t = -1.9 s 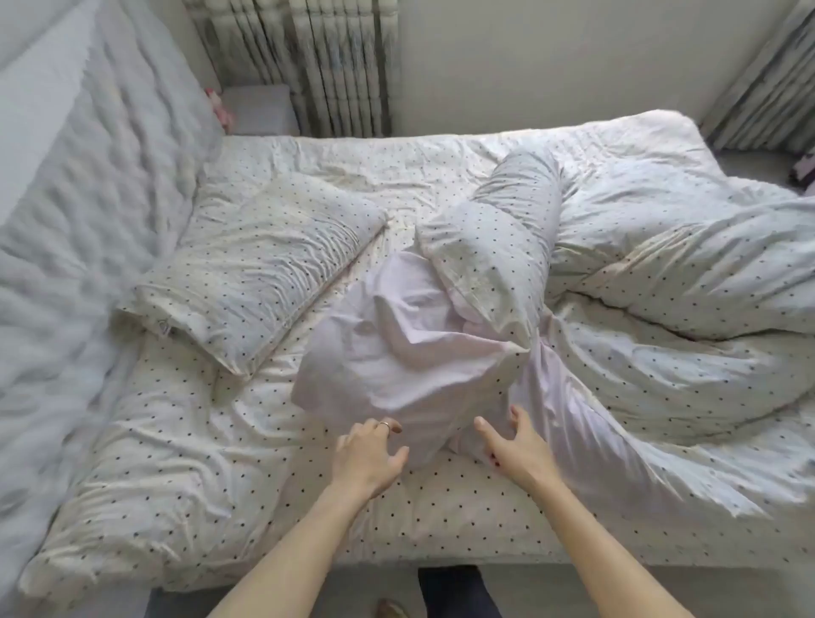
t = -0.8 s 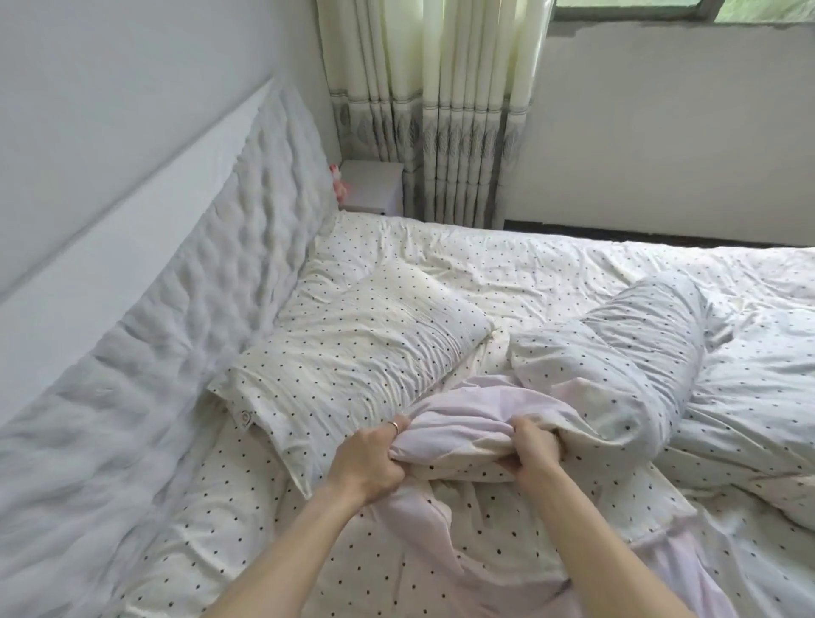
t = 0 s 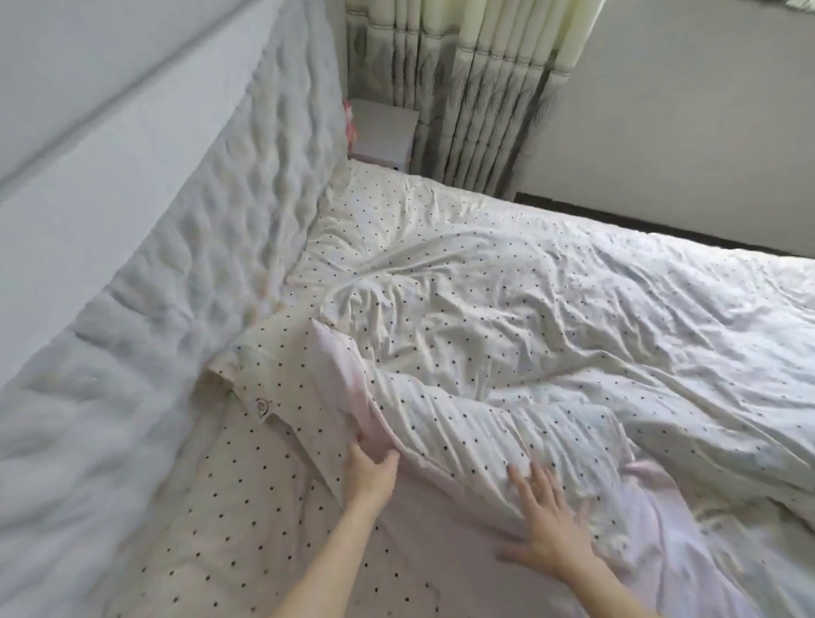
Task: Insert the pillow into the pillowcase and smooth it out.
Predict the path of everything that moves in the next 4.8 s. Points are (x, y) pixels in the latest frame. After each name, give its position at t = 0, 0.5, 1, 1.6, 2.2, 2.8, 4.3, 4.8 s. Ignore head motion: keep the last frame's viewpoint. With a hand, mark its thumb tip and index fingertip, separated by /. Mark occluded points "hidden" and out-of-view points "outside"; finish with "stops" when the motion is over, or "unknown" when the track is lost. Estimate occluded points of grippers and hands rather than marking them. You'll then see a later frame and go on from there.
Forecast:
white polka-dot duvet with lilac underside: (599, 408) (685, 502) outside outside outside (251, 609) outside outside
left hand: (394, 450)/(367, 438) (497, 528)/(464, 531) outside outside outside outside outside outside
right hand: (489, 552)/(514, 462) (555, 554)/(544, 547) outside outside outside outside outside outside

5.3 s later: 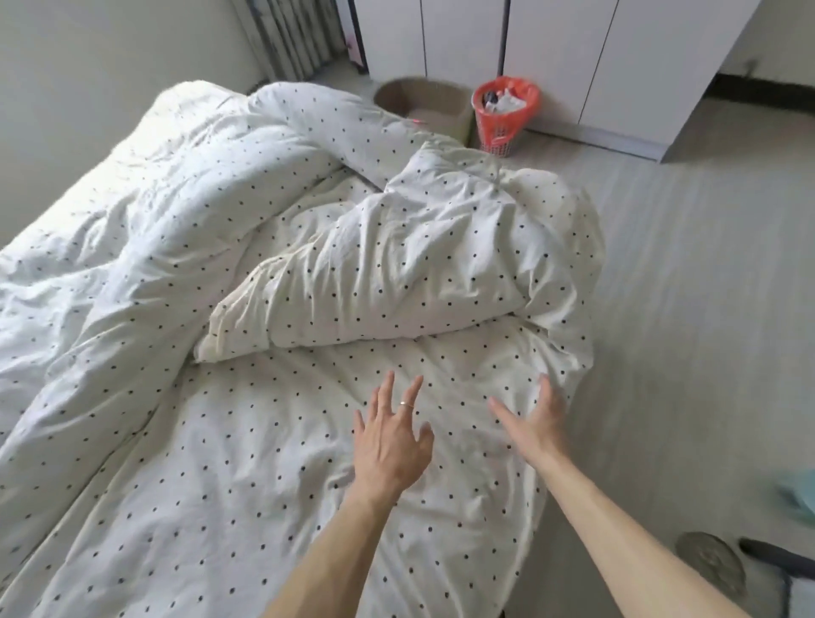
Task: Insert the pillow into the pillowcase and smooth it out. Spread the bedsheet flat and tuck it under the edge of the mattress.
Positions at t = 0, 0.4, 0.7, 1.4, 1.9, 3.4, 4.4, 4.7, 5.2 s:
white polka-dot duvet with lilac underside: (280, 344) (285, 253) (299, 211) (478, 121) (470, 166) (280, 129) (304, 51) (308, 82) (324, 122)
left hand: (428, 422)/(417, 373) (396, 269)/(364, 230) (389, 221)/(341, 198) (556, 68)/(563, 36) (549, 149)/(546, 131) (405, 132)/(375, 166) (442, 38)/(428, 46) (473, 78)/(442, 83) (473, 102)/(456, 119)
right hand: (489, 398)/(541, 374) (487, 262)/(524, 250) (461, 197)/(503, 184) (633, 137)/(637, 146) (619, 155)/(621, 169) (484, 74)/(473, 86) outside (424, 74)/(412, 91) (435, 82)/(437, 100)

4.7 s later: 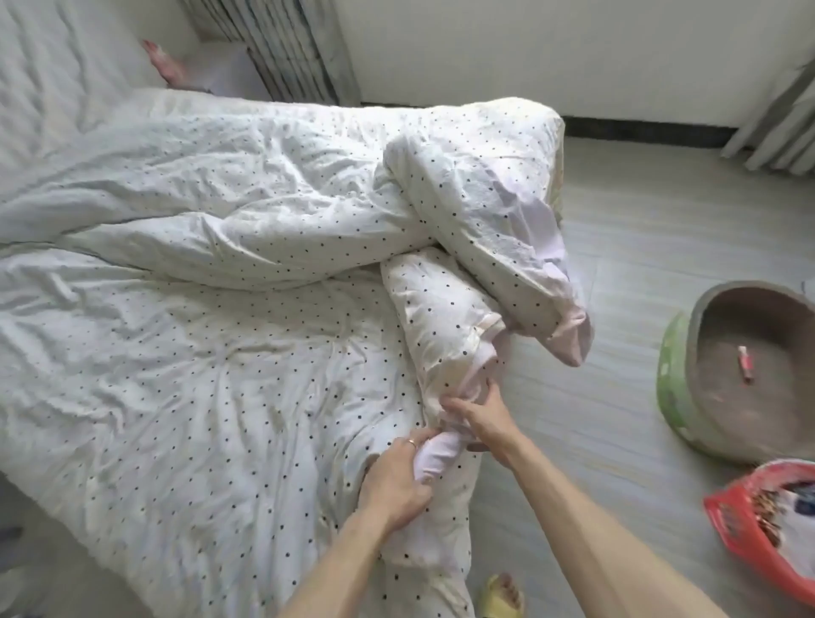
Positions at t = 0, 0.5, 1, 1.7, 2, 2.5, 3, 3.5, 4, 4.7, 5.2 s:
white polka-dot duvet with lilac underside: (229, 306) (260, 325) (247, 423) (258, 495) (258, 495) (262, 429) (254, 373) (292, 256) (298, 221) (382, 141) (414, 90)
left hand: (425, 482)/(435, 433) (447, 484)/(444, 458) outside outside outside outside/(326, 597) (435, 473)/(422, 430) (499, 265)/(472, 241) (454, 229)/(432, 213) (496, 92)/(511, 77) outside
right hand: (438, 404)/(472, 386) (506, 415)/(523, 419) outside/(436, 605) outside outside outside/(463, 576) (484, 456)/(502, 422) (555, 268)/(568, 241) (508, 272)/(527, 223) (578, 67)/(567, 75) (546, 39)/(561, 58)

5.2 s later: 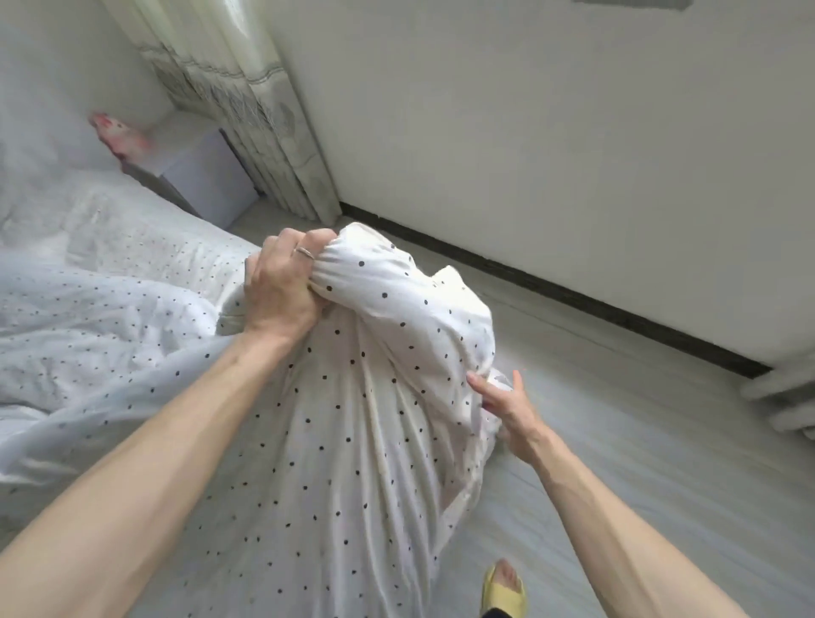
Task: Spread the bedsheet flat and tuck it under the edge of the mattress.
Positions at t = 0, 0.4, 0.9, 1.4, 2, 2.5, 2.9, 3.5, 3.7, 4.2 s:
white polka-dot duvet with lilac underside: (242, 433) (278, 417) (213, 485) (234, 549) (246, 537) outside (236, 597) (308, 544) (331, 538) (424, 465)
left hand: (314, 273)/(327, 233) (396, 362)/(395, 324) (398, 518)/(367, 476) (432, 571)/(425, 529) (340, 601)/(315, 576) outside (438, 616)/(440, 617) (521, 513)/(514, 514) (517, 508)/(520, 507) (577, 468)/(571, 450)
right hand: (461, 387)/(498, 375) (481, 430)/(488, 428) (424, 442)/(413, 443) (522, 568)/(549, 560) (462, 507)/(473, 465) (436, 567)/(379, 545) (486, 487)/(450, 456) (495, 398)/(496, 380) (492, 396)/(487, 382) (507, 318)/(521, 329)

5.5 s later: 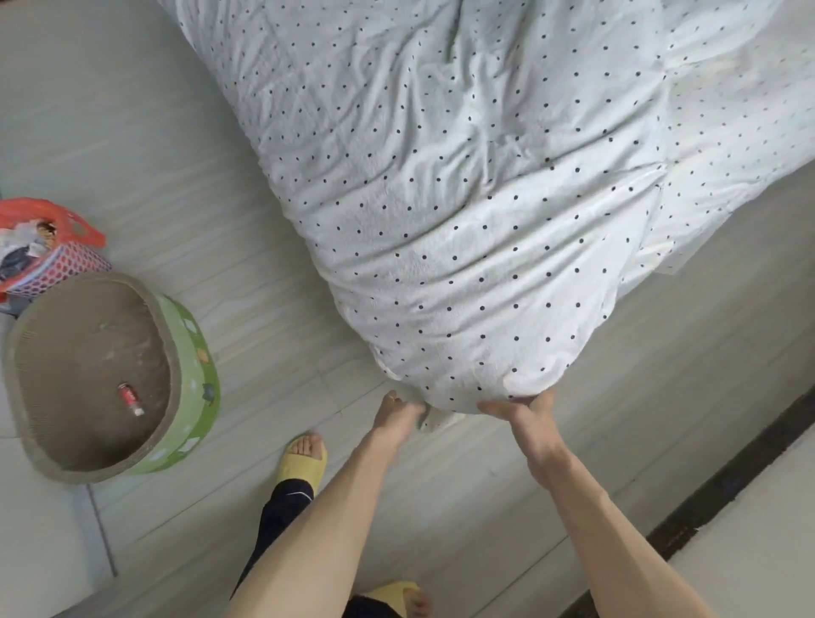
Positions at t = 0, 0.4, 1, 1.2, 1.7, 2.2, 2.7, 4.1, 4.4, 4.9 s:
white polka-dot duvet with lilac underside: (433, 140) (436, 152) (480, 5) outside outside outside outside outside outside outside
left hand: (427, 404)/(407, 391) (434, 432)/(448, 444) (442, 233)/(437, 197) (471, 217)/(479, 185) (628, 99)/(608, 84) (639, 56)/(624, 69) outside outside outside outside
right hand: (477, 408)/(507, 377) (520, 442)/(521, 468) (525, 247)/(578, 199) (545, 274)/(568, 246) (642, 173)/(656, 185) (700, 131)/(683, 147) outside outside outside outside

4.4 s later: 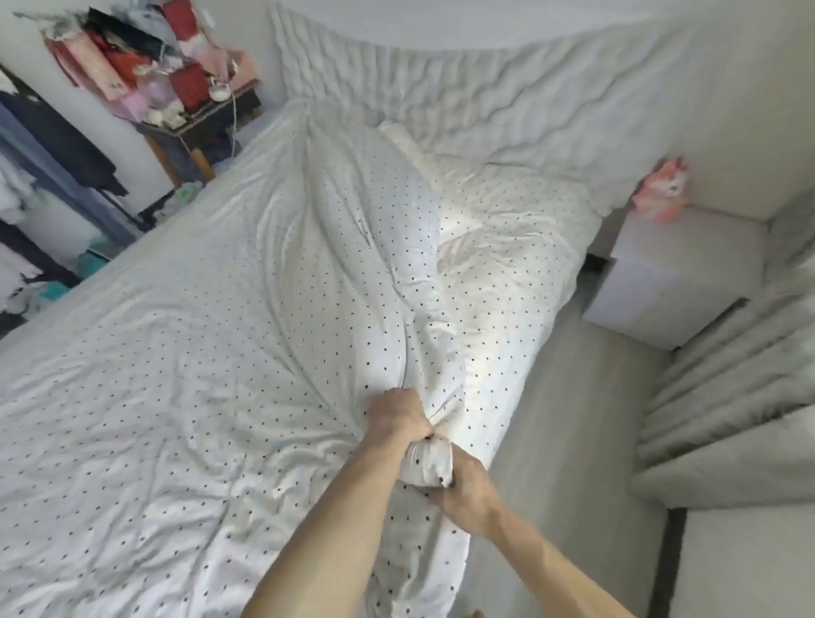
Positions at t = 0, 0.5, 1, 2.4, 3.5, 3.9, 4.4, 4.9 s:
white polka-dot duvet with lilac underside: (255, 357) (250, 313) (349, 276) outside outside outside (224, 540) (312, 454)
left hand: (427, 427)/(410, 411) (387, 380)/(384, 365) (505, 353)/(511, 335) outside outside outside outside (340, 551)/(351, 520)
right hand: (426, 490)/(420, 455) (442, 329)/(420, 354) (562, 282)/(573, 256) outside outside outside outside (456, 613)/(477, 617)

